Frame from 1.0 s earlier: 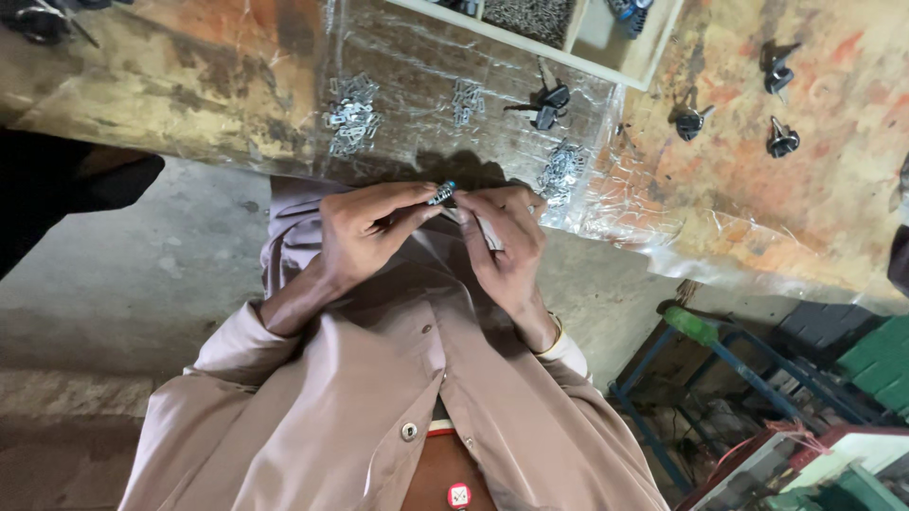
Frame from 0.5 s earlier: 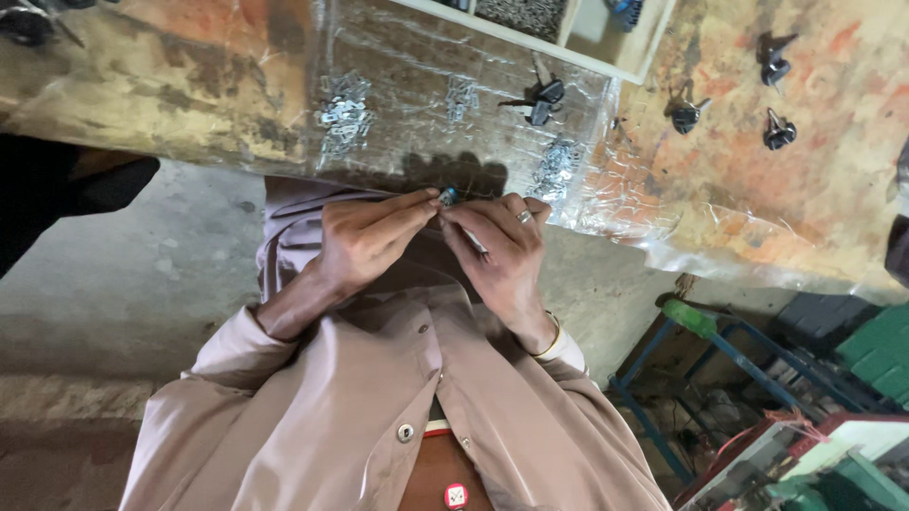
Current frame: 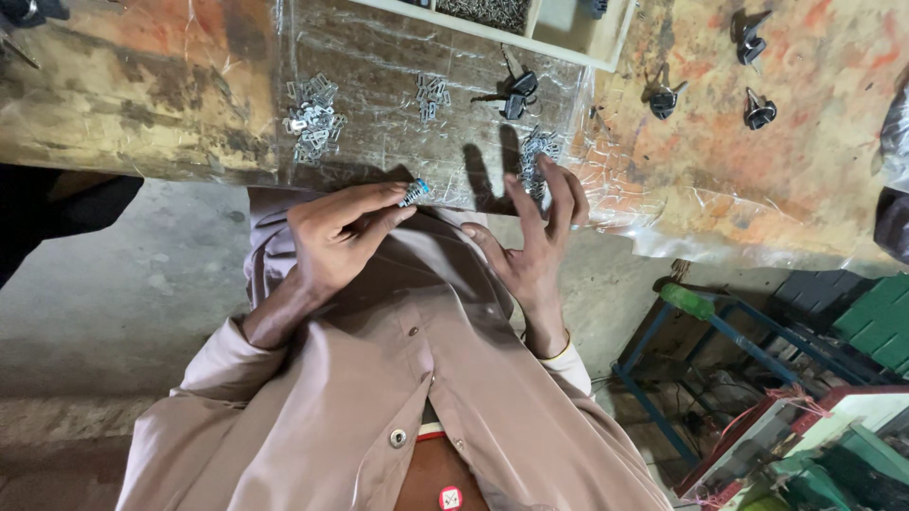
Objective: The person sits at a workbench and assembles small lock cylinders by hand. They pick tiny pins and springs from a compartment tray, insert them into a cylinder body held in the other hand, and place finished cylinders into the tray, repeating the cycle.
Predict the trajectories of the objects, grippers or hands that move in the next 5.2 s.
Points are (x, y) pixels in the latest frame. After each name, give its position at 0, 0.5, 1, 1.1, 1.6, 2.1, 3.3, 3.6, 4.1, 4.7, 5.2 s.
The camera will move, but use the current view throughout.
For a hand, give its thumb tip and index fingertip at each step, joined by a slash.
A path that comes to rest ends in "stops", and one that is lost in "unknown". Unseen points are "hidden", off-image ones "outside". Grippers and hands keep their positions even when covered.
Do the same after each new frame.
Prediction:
small lock cylinder with blue end: (413, 193) (412, 184) (426, 195) (430, 216) (411, 194) (412, 193) hidden hidden hidden hidden hidden
bunch of black-headed keys: (517, 94) (517, 94) (517, 94) (517, 94) (540, 174) (485, 197) hidden hidden hidden hidden hidden
bunch of black-headed keys: (662, 101) (662, 101) (662, 101) (662, 101) (662, 101) (662, 101) (662, 101) (671, 103) (647, 132) (643, 106) (525, 84)
left hand: (404, 210)/(396, 189) (405, 205)/(396, 183) (402, 213)/(409, 202) (408, 228)/(420, 219) (403, 196)/(409, 181) (400, 195)/(401, 180) (421, 189)/(415, 167) (420, 192)/(425, 165) outside outside outside
right hand: (468, 223)/(500, 188) (444, 222)/(444, 211) (421, 219)/(438, 185) (419, 234)/(437, 212) (517, 178)/(541, 156) (450, 199)/(455, 176) outside (645, 99)/(660, 78) (631, 137)/(654, 113) (658, 105)/(668, 93) (523, 95)/(542, 79)

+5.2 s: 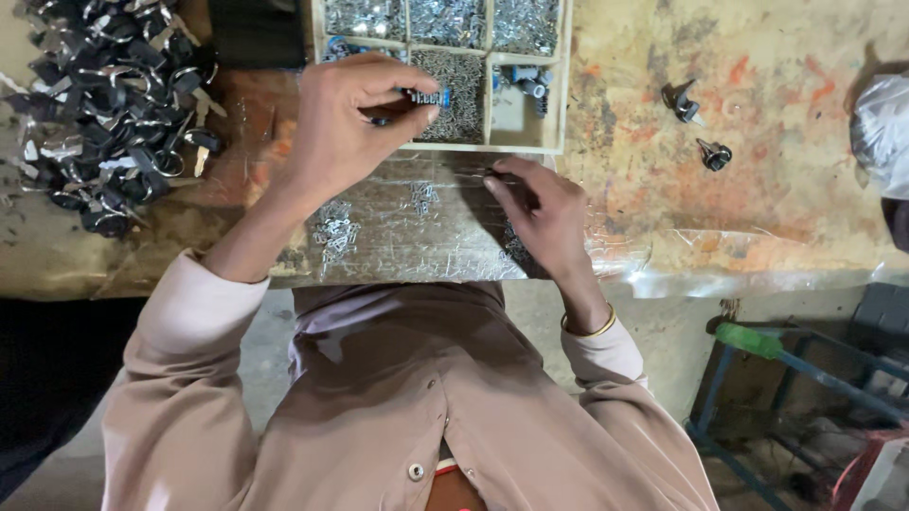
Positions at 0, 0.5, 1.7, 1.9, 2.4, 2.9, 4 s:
right hand: (495, 184)/(507, 169) (474, 115)/(478, 101) (463, 94)/(462, 77) (468, 94)/(471, 85) (450, 88)/(448, 76) (462, 100)/(466, 88) (443, 95)/(445, 82)

